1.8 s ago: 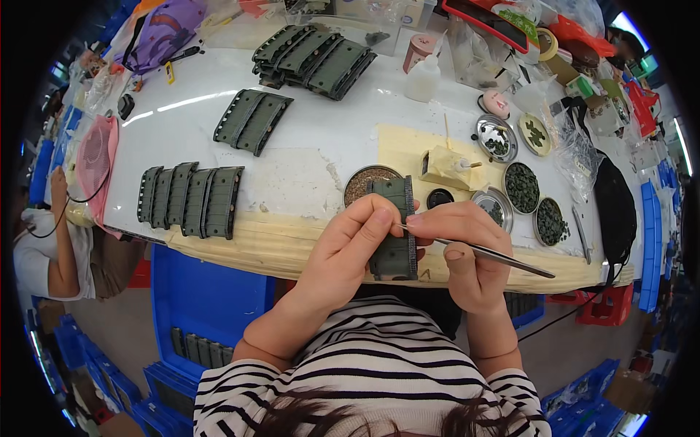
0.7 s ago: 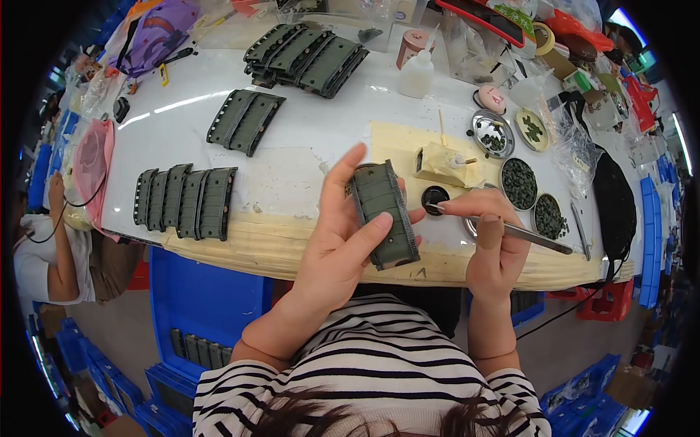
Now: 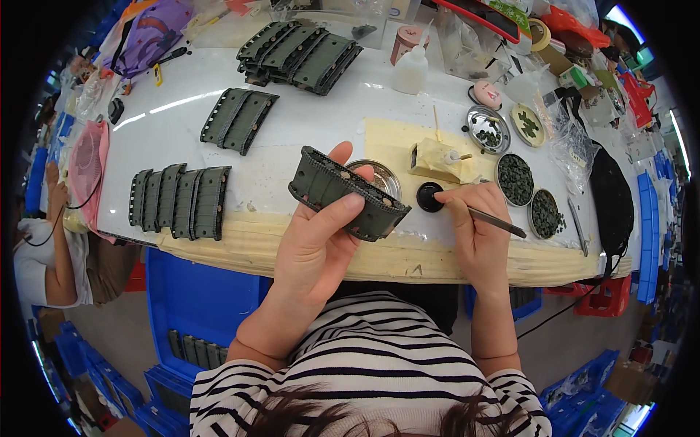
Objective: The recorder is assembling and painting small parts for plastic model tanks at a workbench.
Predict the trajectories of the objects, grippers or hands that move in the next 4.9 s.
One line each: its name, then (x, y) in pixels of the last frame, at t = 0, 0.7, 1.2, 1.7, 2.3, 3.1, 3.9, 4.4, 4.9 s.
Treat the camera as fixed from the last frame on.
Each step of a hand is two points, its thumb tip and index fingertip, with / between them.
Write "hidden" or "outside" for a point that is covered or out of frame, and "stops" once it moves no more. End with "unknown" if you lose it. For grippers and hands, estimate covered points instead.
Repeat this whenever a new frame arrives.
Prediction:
green model tank hull: (349, 194) (361, 198) (363, 198) (363, 198) (367, 198) (379, 203) stops
metal tweezers: (481, 215) (475, 273) (470, 276) (463, 279) (452, 292) (446, 298) stops
left hand: (353, 199)/(343, 151) (353, 189)/(349, 157) (355, 188)/(352, 161) (356, 189)/(352, 161) (358, 189)/(359, 159) (366, 193)/(381, 164) stops
right hand: (446, 199)/(447, 198) (429, 264)/(413, 247) (420, 262)/(409, 243) (415, 262)/(408, 242) (399, 295)/(402, 250) (402, 307)/(407, 259) (399, 296)/(400, 262) (405, 292)/(404, 260) (403, 289)/(405, 260)

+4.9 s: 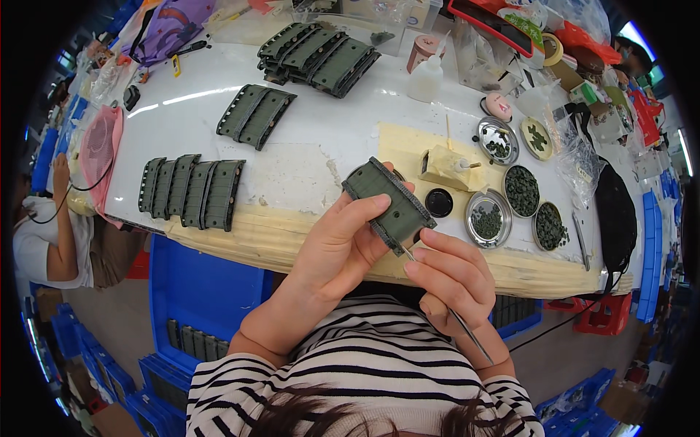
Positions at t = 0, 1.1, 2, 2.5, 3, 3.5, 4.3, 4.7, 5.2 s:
green model tank hull: (388, 204) (392, 177) (412, 193) (435, 316) (417, 268) (409, 258) (408, 247) (412, 254) (414, 258)
metal tweezers: (446, 304) (490, 305) (499, 272) (486, 297) (538, 212) (530, 205) (540, 270) (507, 291) (508, 287)
left hand: (379, 196)/(393, 171) (341, 155)/(398, 173) (362, 172)/(388, 164) (415, 314)/(451, 270) (419, 284)/(433, 240) (416, 267)/(423, 225) (415, 263)/(417, 220) (415, 273)/(420, 231) (416, 277)/(422, 235)
right hand: (407, 289)/(411, 261) (451, 326)/(455, 263) (464, 267)/(476, 234) (434, 345)/(478, 309) (537, 196)/(538, 187) (528, 189)/(534, 187) (509, 221)/(512, 205) (463, 242)/(464, 222) (455, 246)/(466, 235)

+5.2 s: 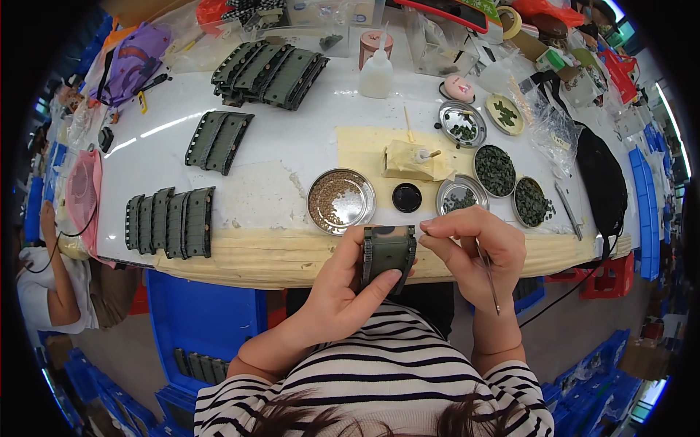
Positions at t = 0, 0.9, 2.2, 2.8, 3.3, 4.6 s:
green model tank hull: (387, 258) (386, 254) (380, 255) (374, 253) (373, 254) (388, 256)
metal tweezers: (488, 273) (459, 294) (537, 220) (567, 212) (562, 202) (484, 284)
left hand: (392, 276)/(391, 234) (391, 273)/(390, 233) (389, 270)/(388, 227) (382, 269)/(382, 229) (382, 269)/(381, 228) (392, 269)/(390, 216)
right hand: (427, 240)/(434, 227) (421, 242)/(417, 224) (534, 201)/(536, 199) (560, 207)/(559, 200) (556, 199)/(557, 197) (414, 245)/(414, 229)

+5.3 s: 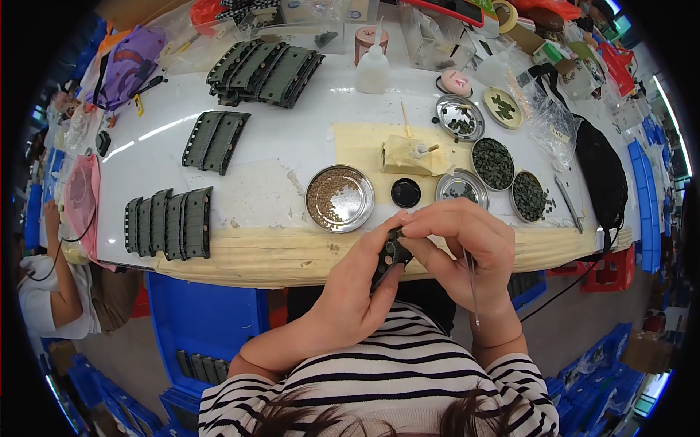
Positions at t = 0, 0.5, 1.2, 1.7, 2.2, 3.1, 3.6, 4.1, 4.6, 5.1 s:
green model tank hull: (392, 256) (389, 256) (391, 250) (379, 254) (382, 257) (366, 243) (373, 242) (379, 249) (380, 249) (372, 234)
metal tweezers: (471, 282) (442, 308) (480, 296) (503, 263) (489, 280) (478, 190) (520, 221) (502, 216) (501, 215) (474, 183)
thin glue applicator stick: (431, 149) (431, 149) (431, 149) (431, 149) (431, 149) (431, 149) (456, 148) (423, 185) (421, 186) (433, 144)
left hand: (395, 271)/(398, 213) (394, 269)/(400, 210) (388, 269)/(392, 213) (333, 234)/(397, 217) (348, 236)/(404, 228) (316, 200)/(389, 209) (344, 194)/(397, 209) (351, 197)/(408, 218) (352, 198)/(408, 219) (373, 226)/(384, 192)
right hand: (409, 240)/(412, 223) (412, 253)/(409, 230) (429, 246)/(432, 230) (457, 209)/(459, 199) (434, 232)/(435, 215) (451, 158)/(455, 144) (474, 153)/(480, 146) (449, 176)/(436, 173) (447, 177)/(435, 174) (444, 145)/(451, 138)

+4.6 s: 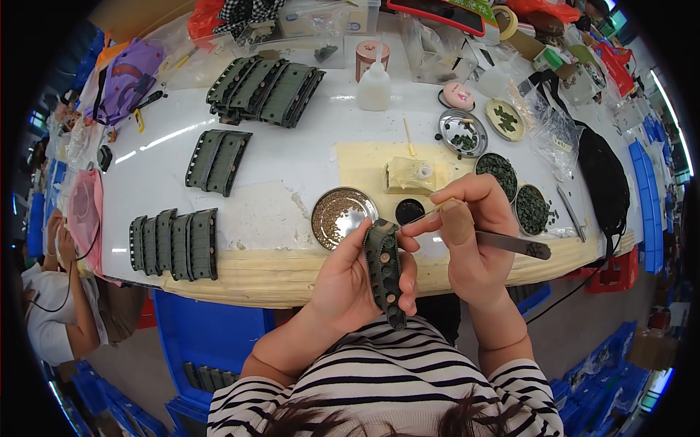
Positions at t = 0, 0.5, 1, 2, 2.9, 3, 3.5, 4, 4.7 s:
green model tank hull: (385, 271) (377, 257) (367, 257) (374, 261) (307, 253) (279, 242) (316, 250) (362, 272) (365, 273)
metal tweezers: (503, 241) (477, 204) (506, 264) (487, 253) (476, 206) (498, 209) (494, 309) (435, 303) (421, 306)
thin glue applicator stick: (424, 214) (437, 166) (437, 223) (424, 217) (425, 162) stops
left hand: (357, 220)/(412, 242) (378, 252)/(388, 213) (367, 267)/(382, 220) (362, 270)/(389, 223) (323, 258)/(318, 218) (315, 259)/(285, 214) (351, 265)/(311, 223) (386, 288)/(354, 252) (387, 287)/(357, 251)
right hand: (451, 205)/(439, 199) (447, 166)/(454, 159) (449, 211)/(451, 200) (431, 212)/(426, 206) (448, 175)/(459, 139) (460, 182)/(471, 152) (467, 266)/(431, 236) (387, 308)/(388, 272) (382, 306)/(375, 277)

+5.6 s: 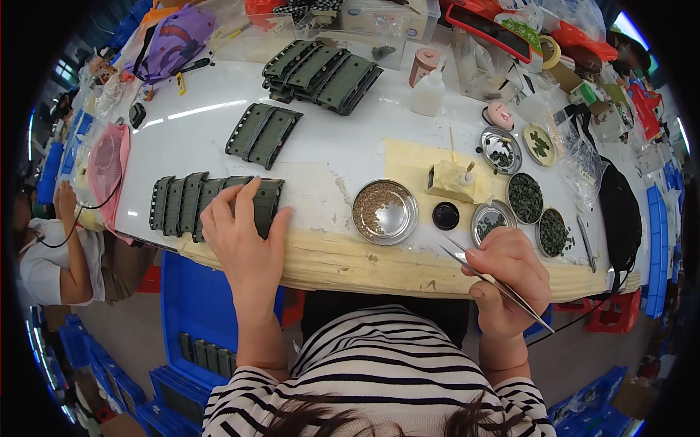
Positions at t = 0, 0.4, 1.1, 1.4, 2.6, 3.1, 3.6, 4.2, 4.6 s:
green model tank hull: (275, 138) (280, 129) (349, 257) (424, 300) (412, 267) (416, 267) (425, 274) (436, 282) (432, 281)
metal tweezers: (498, 284) (502, 292) (542, 243) (530, 245) (523, 233) (520, 228) (516, 226) (506, 248) (504, 246)
left hand: (278, 209)/(256, 184) (279, 152)/(266, 149) (349, 302)/(376, 206) (410, 348)/(440, 282) (413, 254)/(420, 248) (412, 249)/(421, 252) unknown
right hand: (451, 291)/(467, 254) (464, 295)/(472, 265) (553, 246)/(534, 196) (502, 235)/(503, 225) (492, 226)/(494, 220) (490, 221)/(489, 217) (487, 219)/(488, 214) (475, 251)/(454, 251) (469, 253)/(454, 246)

